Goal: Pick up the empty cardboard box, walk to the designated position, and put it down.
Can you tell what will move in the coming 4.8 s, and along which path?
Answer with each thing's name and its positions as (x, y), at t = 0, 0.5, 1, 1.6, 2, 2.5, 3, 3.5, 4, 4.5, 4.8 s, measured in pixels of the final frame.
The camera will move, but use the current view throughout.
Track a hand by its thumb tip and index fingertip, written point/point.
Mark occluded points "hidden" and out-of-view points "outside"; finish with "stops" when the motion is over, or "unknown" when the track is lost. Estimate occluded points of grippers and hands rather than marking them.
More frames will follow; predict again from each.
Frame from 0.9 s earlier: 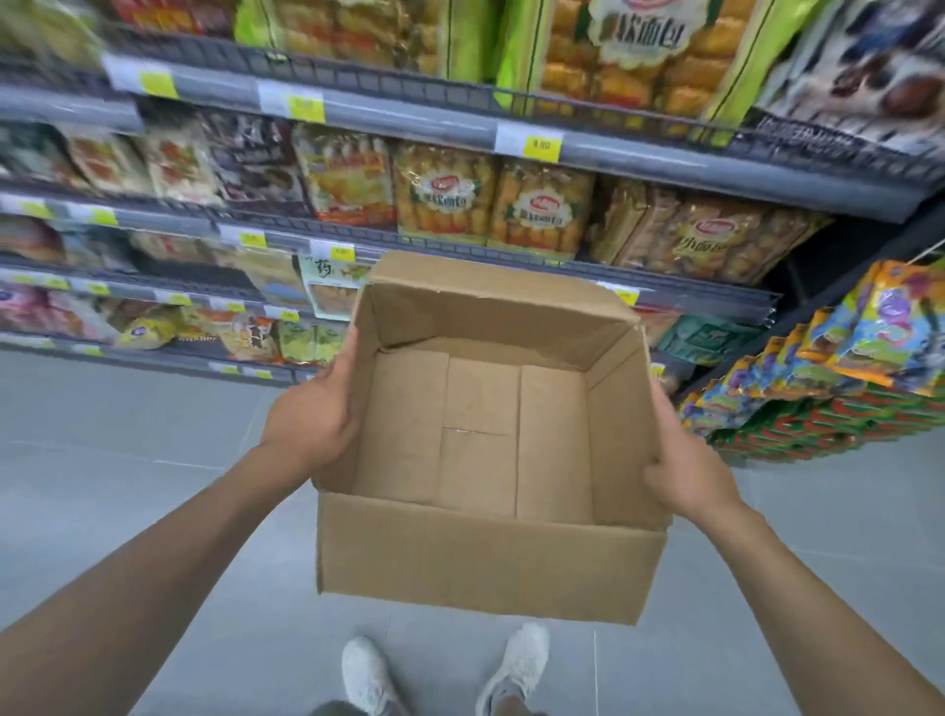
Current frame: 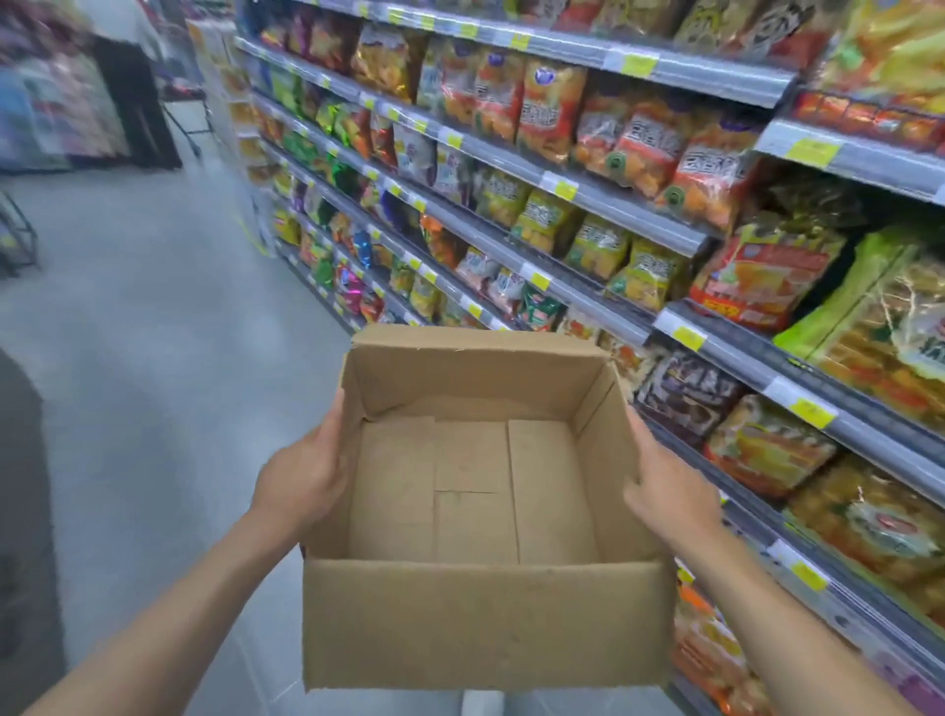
open brown cardboard box: (481, 502) (355, 373) (222, 298) (141, 210) (124, 164) (79, 133) (66, 109) (63, 90) (81, 93) (134, 108) (157, 129)
left hand: (338, 449)/(339, 377) (217, 365)/(205, 310) (79, 302)/(47, 252) (20, 208)/outside (22, 162)/outside outside outside outside (33, 86)/(35, 69) (115, 102)/(122, 92) (138, 123)/(150, 118)
right hand: (637, 481)/(631, 394) (468, 330)/(449, 272) (324, 259)/(300, 210) (234, 193)/(211, 151) (205, 153)/(179, 118) (152, 126)/(127, 93) (136, 106)/(114, 79) (122, 88)/(108, 68) (136, 96)/(135, 78) (170, 119)/(176, 103) (181, 141)/(192, 128)

